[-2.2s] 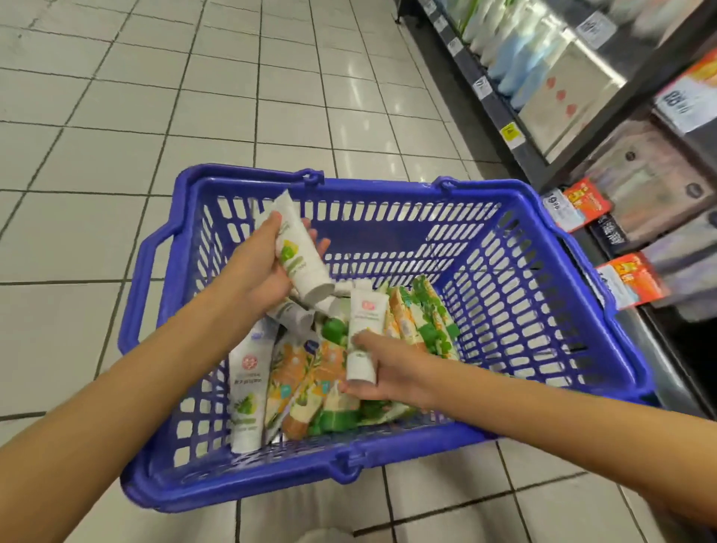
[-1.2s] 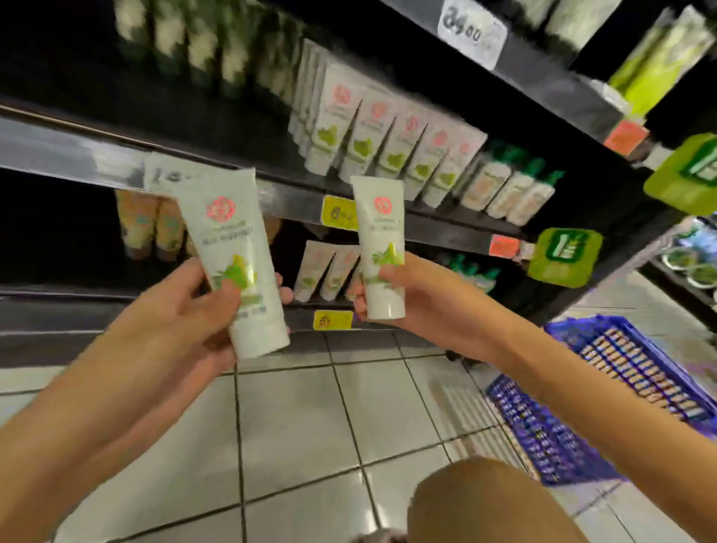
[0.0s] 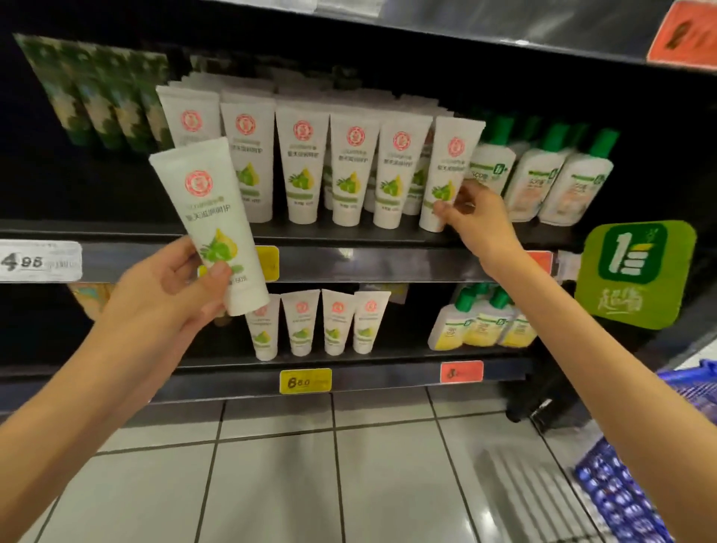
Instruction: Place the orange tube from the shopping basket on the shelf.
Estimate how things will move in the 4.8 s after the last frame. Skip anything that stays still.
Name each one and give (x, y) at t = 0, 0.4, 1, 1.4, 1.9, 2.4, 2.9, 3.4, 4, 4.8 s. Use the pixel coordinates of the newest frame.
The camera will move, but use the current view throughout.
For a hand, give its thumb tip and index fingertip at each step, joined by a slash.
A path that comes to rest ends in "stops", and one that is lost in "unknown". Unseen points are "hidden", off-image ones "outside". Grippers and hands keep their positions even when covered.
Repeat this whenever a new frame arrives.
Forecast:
white tube with olive print: (215, 226) (221, 228) (232, 250) (213, 141) (201, 159) (195, 154) (198, 165) stops
left hand: (224, 273)/(229, 230) (232, 271)/(230, 230) (244, 285)/(237, 248) (200, 187)/(193, 147) (196, 210)/(187, 179) (192, 205)/(180, 179) (130, 219)/(128, 191) unknown
right hand: (432, 201)/(437, 188) (429, 207)/(436, 192) (281, 270)/(284, 236) (209, 195)/(212, 182) (194, 216)/(208, 191) (187, 211)/(210, 188) (169, 212)/(176, 198) unknown

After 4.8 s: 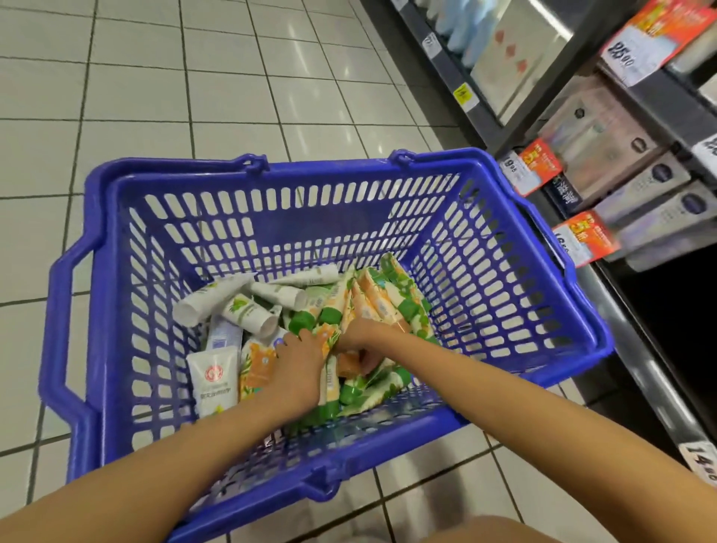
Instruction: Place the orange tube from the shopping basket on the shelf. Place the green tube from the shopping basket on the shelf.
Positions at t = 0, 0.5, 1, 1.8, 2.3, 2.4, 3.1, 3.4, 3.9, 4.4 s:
orange tube: hidden (431, 336) outside outside outside outside outside outside outside outside
orange tube: (350, 341) (485, 272) outside outside outside outside stops
left hand: (305, 371)/(304, 345) (400, 326)/(412, 329) outside/(706, 369) outside outside outside outside outside outside (523, 303)/(539, 295)
right hand: (335, 353)/(343, 358) (454, 278)/(449, 284) outside outside outside outside outside outside outside (680, 366)/(685, 356)

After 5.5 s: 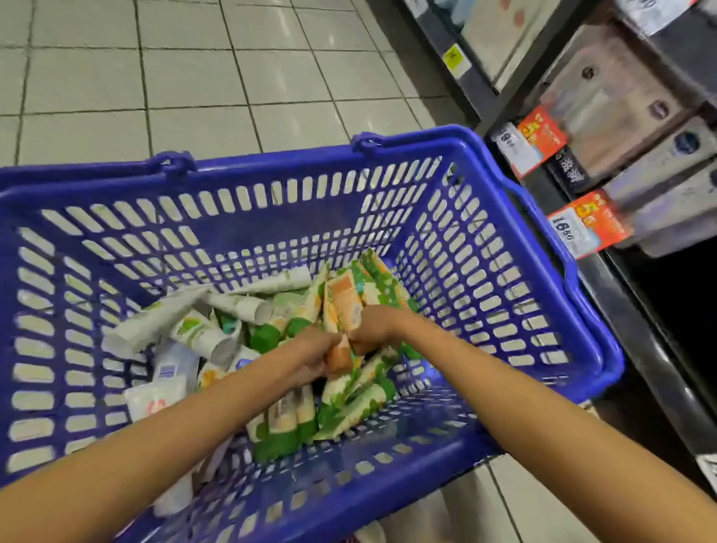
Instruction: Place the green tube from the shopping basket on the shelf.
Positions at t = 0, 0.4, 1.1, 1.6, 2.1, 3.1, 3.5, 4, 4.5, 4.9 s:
orange tube: (336, 336) (332, 296) outside outside outside outside outside outside outside outside
orange tube: (347, 305) (374, 295) outside outside outside outside outside stops
left hand: (343, 337)/(343, 337) (340, 293)/(351, 298) outside outside outside outside outside outside outside outside
right hand: (354, 339)/(367, 341) (376, 305)/(372, 315) outside outside outside outside outside outside outside outside

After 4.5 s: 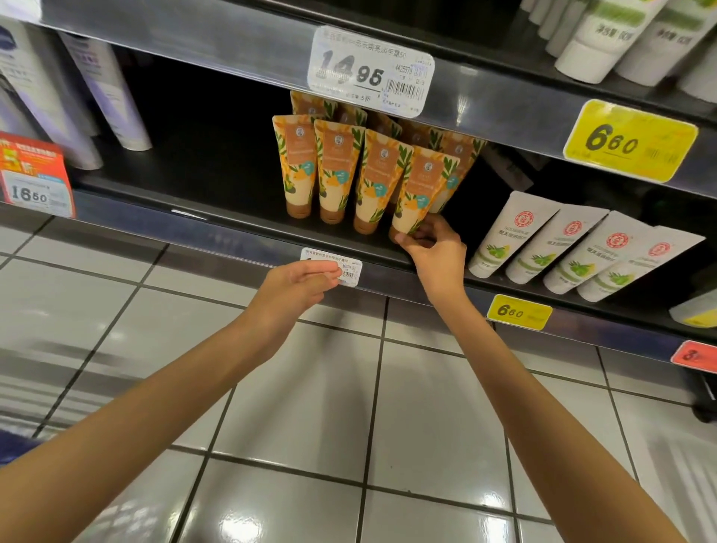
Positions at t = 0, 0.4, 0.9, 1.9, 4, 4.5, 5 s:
left hand: (338, 275)/(343, 262) (216, 329)/(242, 310) unknown
right hand: (395, 232)/(412, 217) (234, 264)/(226, 217) outside outside outside/(39, 243) outside outside

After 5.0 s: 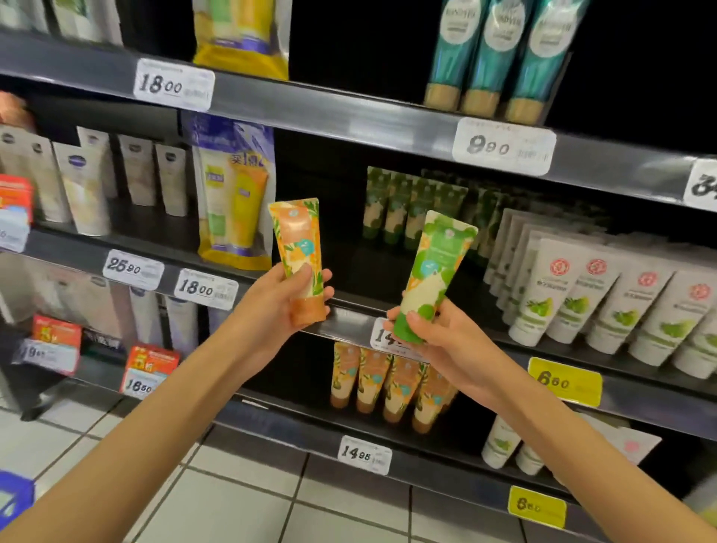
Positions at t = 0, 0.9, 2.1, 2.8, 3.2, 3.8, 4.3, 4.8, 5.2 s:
orange tube: (300, 261) (308, 228) (329, 244) (451, 482) (466, 415) (464, 404) stops
green tube: (432, 277) (375, 210) stops
left hand: (310, 263)/(319, 250) (314, 232)/(322, 222) (337, 255)/(347, 246) (368, 455)/(371, 444) (351, 469)/(358, 470) (349, 471)/(357, 469) (348, 483)/(357, 484) outside outside
right hand: (405, 312)/(398, 293) (357, 243)/(372, 233) (376, 255)/(373, 262) (442, 507)/(436, 484) (458, 429)/(461, 416) (455, 431)/(464, 414) (453, 435)/(465, 416) (228, 534)/(197, 530) outside

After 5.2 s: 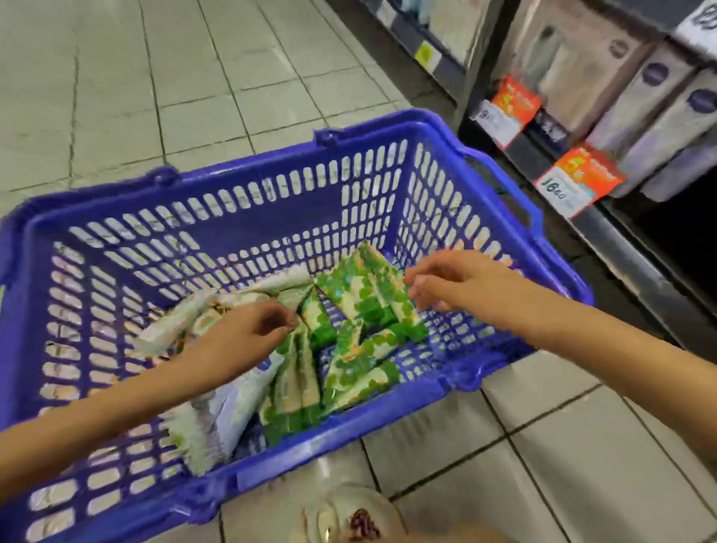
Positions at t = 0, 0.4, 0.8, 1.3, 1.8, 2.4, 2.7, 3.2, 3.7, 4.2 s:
green tube: (361, 289) (352, 277) (355, 277) (356, 244) (560, 163) outside outside outside outside outside
green tube: (399, 300) (399, 300) (399, 300) (399, 277) (642, 215) outside outside hidden hidden outside
left hand: (294, 330)/(298, 330) (375, 285)/(359, 307) (374, 298)/(371, 296) (359, 249)/(376, 250) (586, 229)/(573, 187) outside outside outside outside outside
right hand: (411, 278)/(400, 287) (420, 294)/(432, 311) (404, 287)/(410, 295) (375, 283)/(388, 298) (619, 201)/(610, 209) outside outside outside unknown

